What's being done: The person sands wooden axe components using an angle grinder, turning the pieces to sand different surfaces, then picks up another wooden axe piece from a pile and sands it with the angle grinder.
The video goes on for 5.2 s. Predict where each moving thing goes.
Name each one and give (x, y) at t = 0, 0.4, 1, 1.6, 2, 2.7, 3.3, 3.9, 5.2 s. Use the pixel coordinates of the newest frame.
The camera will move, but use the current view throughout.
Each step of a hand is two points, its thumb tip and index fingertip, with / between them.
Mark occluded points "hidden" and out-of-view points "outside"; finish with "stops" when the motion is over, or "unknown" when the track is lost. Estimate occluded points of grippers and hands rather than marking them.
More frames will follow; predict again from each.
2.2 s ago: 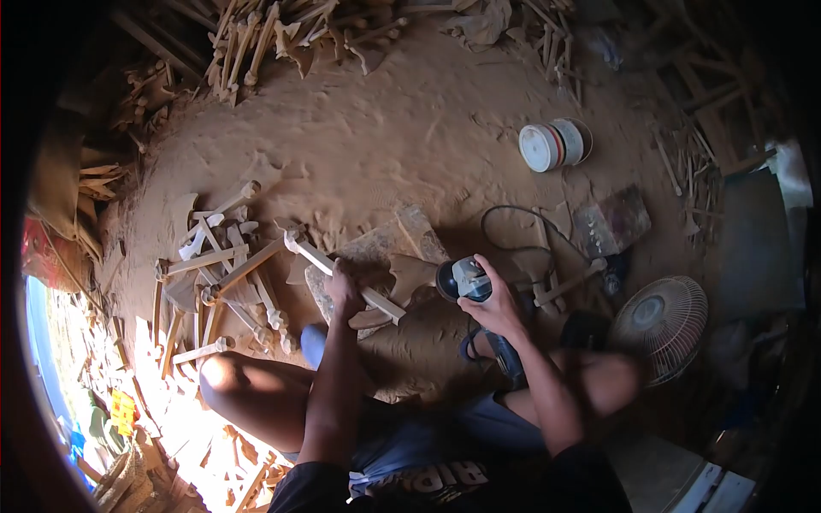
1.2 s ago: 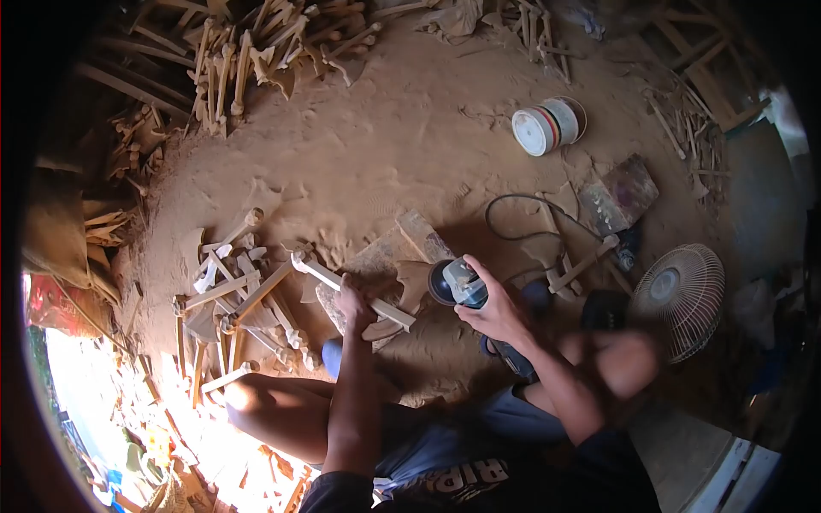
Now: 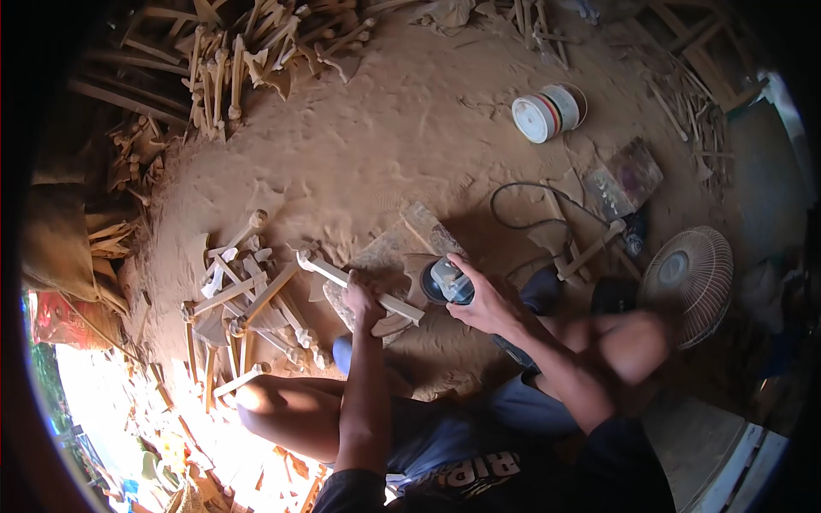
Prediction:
angle grinder: (462, 291) (468, 283) (459, 289) (500, 256) (600, 219) (548, 261) (486, 290) (494, 281) hidden
wooden axe with carved knob: (377, 298) (374, 296) (374, 296) (374, 300) (343, 286) (379, 295) (391, 298) (391, 298) (231, 490)
left hand: (352, 268)/(356, 278) (352, 268)/(356, 278) (352, 268)/(355, 280) (354, 269)/(356, 280) (325, 271)/(328, 290) (356, 279)/(358, 289) (367, 278)/(367, 287) (366, 276)/(368, 286) (233, 502)/(222, 493)
right hand: (451, 306)/(453, 252) (457, 296)/(464, 244) (450, 304)/(451, 253) (492, 278)/(510, 217) (578, 229)/(632, 168) (526, 274)/(557, 230) (468, 306)/(487, 260) (481, 297)/(506, 250) (536, 197)/(584, 140)

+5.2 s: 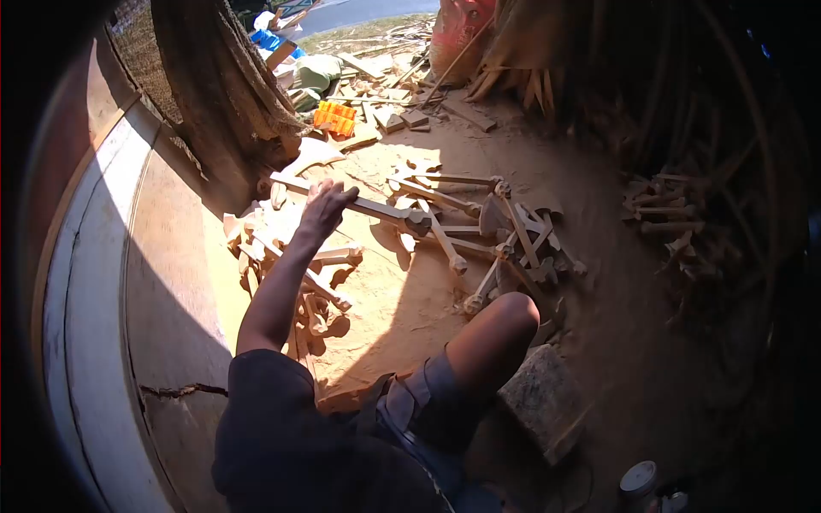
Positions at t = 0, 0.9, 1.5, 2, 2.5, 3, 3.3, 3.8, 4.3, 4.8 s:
angle grinder: hidden hidden hidden (648, 508) (605, 451) (581, 450) stops
wooden axe with carved knob: (328, 195) (263, 224) (263, 224) (263, 224) (263, 224) (263, 224) (263, 224) (263, 224) hidden hidden
wooden axe with carved knob: (435, 226) (433, 226) (403, 257) (550, 254) (536, 381) (548, 381) stops
left hand: (338, 205)/(352, 196) (463, 253)/(460, 261) (399, 241)/(408, 247) (560, 269)/(569, 260) (535, 405)/(539, 403) (548, 402)/(549, 399) (548, 402)/(548, 399) (551, 400)/(552, 398) stops
right hand: (666, 484)/(686, 494) (654, 445)/(668, 444) (654, 449)/(663, 440) outside/(650, 498) (596, 446)/(619, 443) (578, 443)/(593, 448) (574, 441)/(590, 449) (574, 441)/(589, 446) (575, 445)/(588, 452) (574, 443)/(596, 451)

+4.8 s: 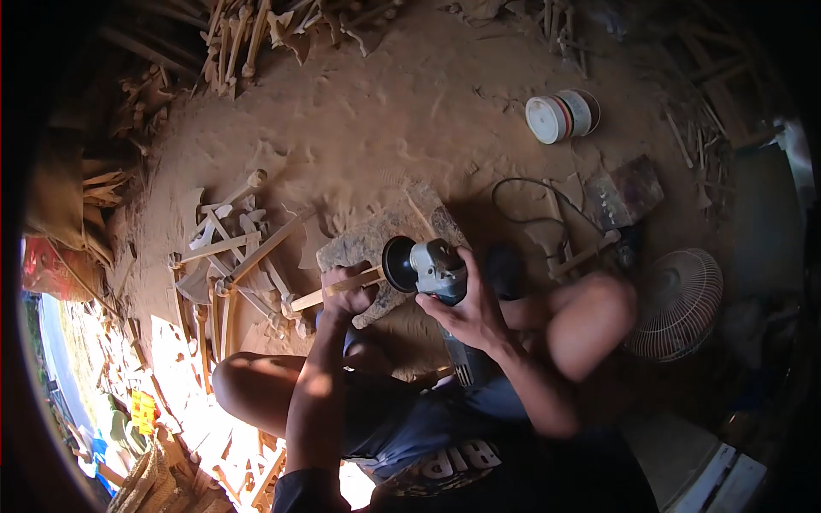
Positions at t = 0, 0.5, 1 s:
angle grinder: (443, 282) (444, 280) (460, 270)
right hand: (421, 298)/(453, 246) (422, 297)/(456, 250) (441, 283)/(474, 242)

